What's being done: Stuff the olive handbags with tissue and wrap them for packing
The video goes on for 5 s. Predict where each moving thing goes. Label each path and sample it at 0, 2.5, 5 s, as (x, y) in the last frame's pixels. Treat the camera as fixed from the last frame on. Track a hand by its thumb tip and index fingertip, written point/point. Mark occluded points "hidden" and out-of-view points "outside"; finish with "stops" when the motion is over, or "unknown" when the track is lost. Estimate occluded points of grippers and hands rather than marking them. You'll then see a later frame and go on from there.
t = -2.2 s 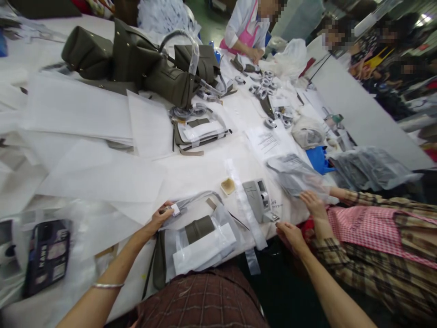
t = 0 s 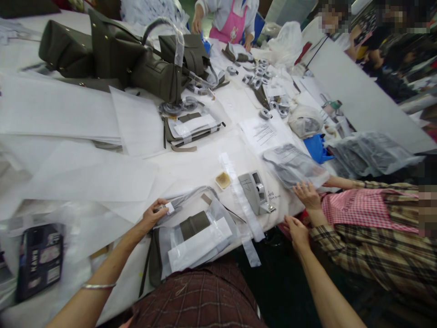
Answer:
coiled strap in plastic wrap: (172, 207) (172, 208) (182, 191)
left hand: (170, 208)/(166, 206) (170, 213)/(169, 208) (144, 201)/(147, 199)

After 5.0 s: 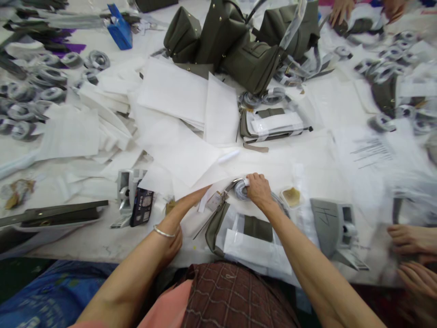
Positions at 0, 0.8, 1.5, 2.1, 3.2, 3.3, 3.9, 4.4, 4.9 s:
olive handbag wrapped in white tissue: (253, 239) (256, 233) (255, 233) (256, 233) (258, 237) (258, 240) (393, 227) (365, 73) (285, 111)
coiled strap in plastic wrap: (243, 189) (246, 190) (246, 190) (246, 190) (243, 186) (243, 188) (298, 159) (272, 121) (256, 99)
left hand: (214, 188)/(214, 185) (236, 223)/(244, 210) (242, 245)/(251, 229) (244, 249)/(252, 230) (218, 230)/(208, 219) (224, 232)/(212, 221) (320, 219)/(299, 187) (302, 80)/(277, 75) (259, 114)/(249, 118)
right hand: (249, 184)/(247, 178) (283, 236)/(297, 223) (266, 241)/(272, 225) (267, 240)/(271, 225) (296, 249)/(288, 240) (293, 243)/(285, 234) (428, 209)/(386, 190) (394, 73)/(371, 74) (306, 105)/(299, 110)

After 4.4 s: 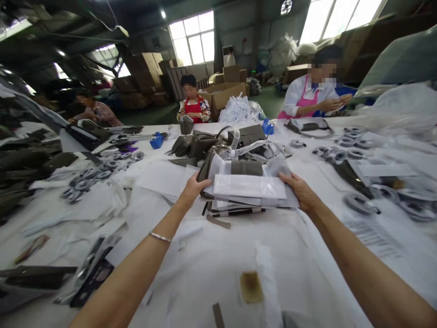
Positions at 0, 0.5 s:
olive handbag wrapped in white tissue: (244, 179) (237, 193)
coiled strap in plastic wrap: (229, 200) (228, 179)
left hand: (212, 181)/(208, 174) (218, 194)/(214, 196)
right hand: (278, 176)/(275, 173) (260, 187)/(262, 189)

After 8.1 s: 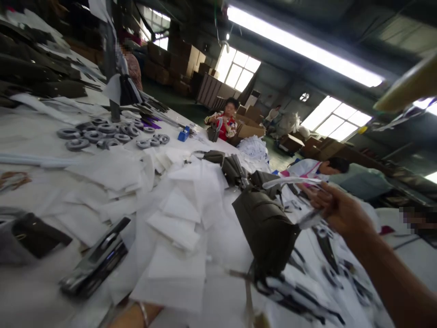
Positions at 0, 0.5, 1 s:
olive handbag with plastic-covered handle: hidden outside (202, 301)

